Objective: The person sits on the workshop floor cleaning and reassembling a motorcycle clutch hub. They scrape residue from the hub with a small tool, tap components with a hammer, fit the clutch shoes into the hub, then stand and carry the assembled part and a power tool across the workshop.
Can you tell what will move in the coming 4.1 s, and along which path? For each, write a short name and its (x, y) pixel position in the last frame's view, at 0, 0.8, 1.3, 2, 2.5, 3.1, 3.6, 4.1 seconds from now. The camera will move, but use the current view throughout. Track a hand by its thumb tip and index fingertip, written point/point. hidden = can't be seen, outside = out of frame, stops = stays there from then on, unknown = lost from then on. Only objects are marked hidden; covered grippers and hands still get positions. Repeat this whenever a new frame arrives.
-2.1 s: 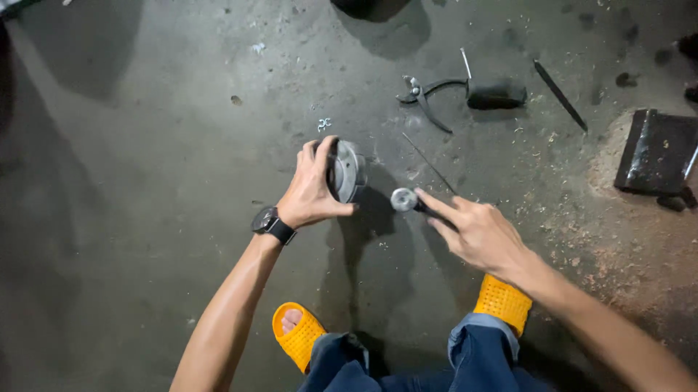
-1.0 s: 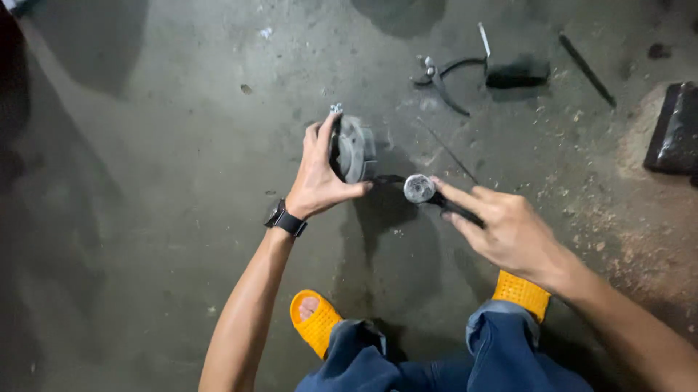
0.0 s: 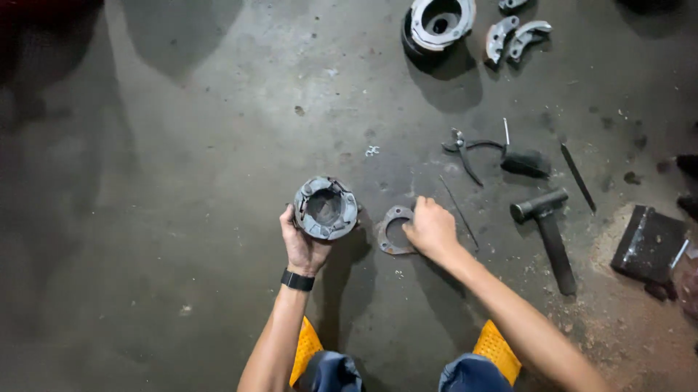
round metal clutch hub with shoes: (325, 208) (340, 221) (397, 208) stops
triangular metal ring plate: (399, 231) (376, 150) stops
flat dark chisel: (578, 176) (578, 176) (578, 176) (579, 167) (447, 222) (434, 221) (424, 220) (428, 221)
left hand: (289, 206)/(316, 190) (302, 210)/(333, 198) (377, 197)/(364, 187) (383, 231)/(360, 184) (401, 240)/(376, 182) (412, 232)/(389, 176) stops
right hand: (408, 222)/(423, 203) (384, 197)/(382, 191) (414, 206)/(431, 208) (572, 171)/(585, 160) (448, 229)/(450, 217) (428, 228)/(429, 220) (427, 229)/(426, 220) (425, 223)/(427, 218)

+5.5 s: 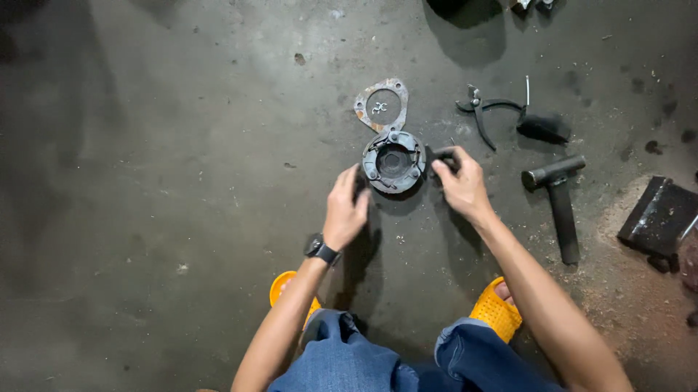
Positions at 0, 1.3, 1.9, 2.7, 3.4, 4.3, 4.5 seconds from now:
flat dark chisel: (442, 158) hidden (468, 200) (424, 176) hidden (440, 174) (437, 178)
left hand: (366, 192)/(356, 165) (413, 191)/(389, 132) (367, 166)/(402, 138) (407, 197)/(392, 130) (408, 192)/(393, 131) stops
right hand: (436, 163)/(437, 154) (431, 196)/(429, 182) (463, 206)/(470, 190) (437, 185)/(436, 178) (438, 178)/(436, 173) (443, 183)/(443, 171) (439, 186)/(437, 172)

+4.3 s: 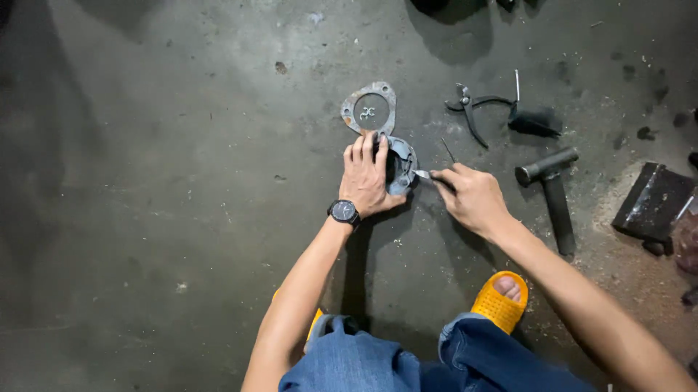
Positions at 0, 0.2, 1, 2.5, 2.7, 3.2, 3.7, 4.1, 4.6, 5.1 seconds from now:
flat dark chisel: (433, 177) (431, 182) (421, 179) (601, 123) stops
left hand: (402, 195)/(382, 137) (402, 195)/(382, 137) (406, 193)/(383, 135) (399, 202)/(372, 143) (398, 203)/(371, 145) (390, 219)/(362, 177) (412, 205)/(381, 142) (404, 204)/(382, 142) (405, 205)/(382, 141) (389, 229)/(363, 187)
right hand: (437, 186)/(436, 175) (433, 190)/(430, 176) (430, 188)/(423, 176) (401, 163)/(413, 152) (400, 166)/(415, 150) (428, 158)/(430, 146) (401, 190)/(429, 174) (406, 191)/(426, 172) (435, 185)/(439, 176) (440, 168)/(445, 151)

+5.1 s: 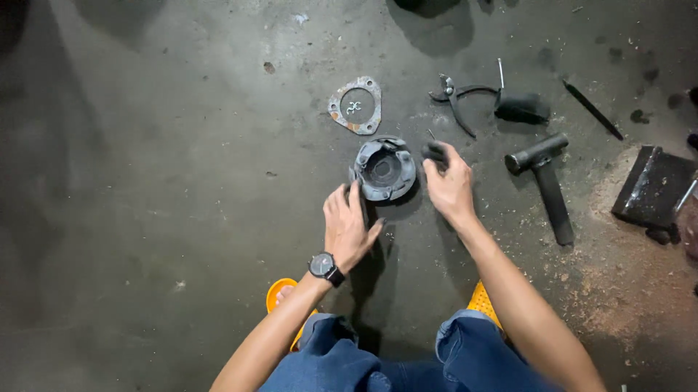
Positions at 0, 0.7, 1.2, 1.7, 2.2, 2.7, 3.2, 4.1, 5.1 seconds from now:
left hand: (380, 223)/(353, 181) (395, 197)/(369, 140) (397, 198)/(373, 142) (399, 201)/(371, 142) (400, 202)/(371, 142) (399, 198)/(371, 143) (396, 203)/(374, 142) (393, 203)/(378, 143) (399, 196)/(369, 136)
right hand: (428, 159)/(433, 143) (402, 185)/(416, 185) (403, 194)/(424, 187) (448, 173)/(445, 175) (438, 186)/(438, 186) (411, 183)/(429, 185) (404, 194)/(428, 181) (408, 192)/(431, 184) (400, 179)/(416, 178)

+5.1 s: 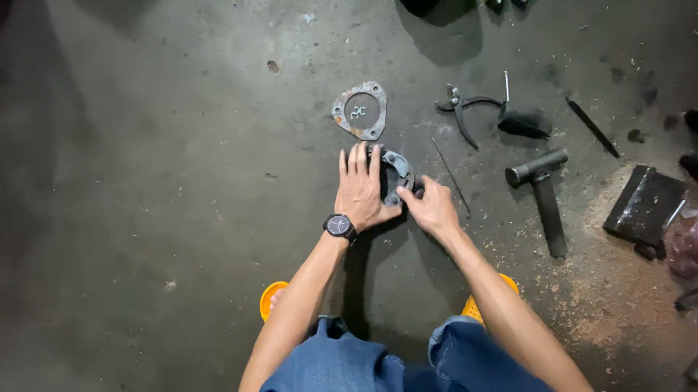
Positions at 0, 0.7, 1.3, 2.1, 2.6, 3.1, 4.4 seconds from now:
left hand: (399, 207)/(373, 146) (401, 206)/(379, 149) (402, 214)/(371, 152) (398, 209)/(378, 151) (399, 209)/(382, 151) (366, 205)/(348, 170) (413, 194)/(399, 188)
right hand: (400, 189)/(416, 189) (397, 176)/(417, 149) (391, 168)/(411, 157) (398, 170)/(411, 161) (398, 172)/(414, 161) (435, 195)/(441, 193) (421, 191)/(424, 186)

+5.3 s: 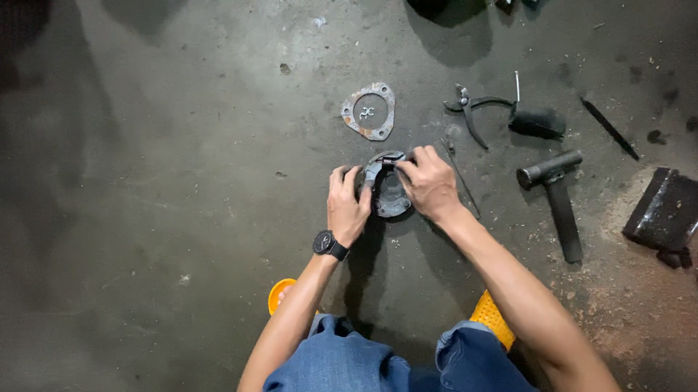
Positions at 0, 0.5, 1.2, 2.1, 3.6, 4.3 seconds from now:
small dark clutch spring: (389, 161) (387, 162) (446, 121) stops
left hand: (367, 185)/(357, 167) (364, 193)/(357, 181) (364, 206)/(356, 190) (389, 213)/(363, 165) (360, 199)/(360, 196) (391, 204)/(388, 197)
right hand: (399, 169)/(402, 162) (392, 170)/(398, 163) (411, 170)/(419, 160) (392, 163)/(398, 162) (405, 194)/(415, 193) (413, 210)/(420, 194)

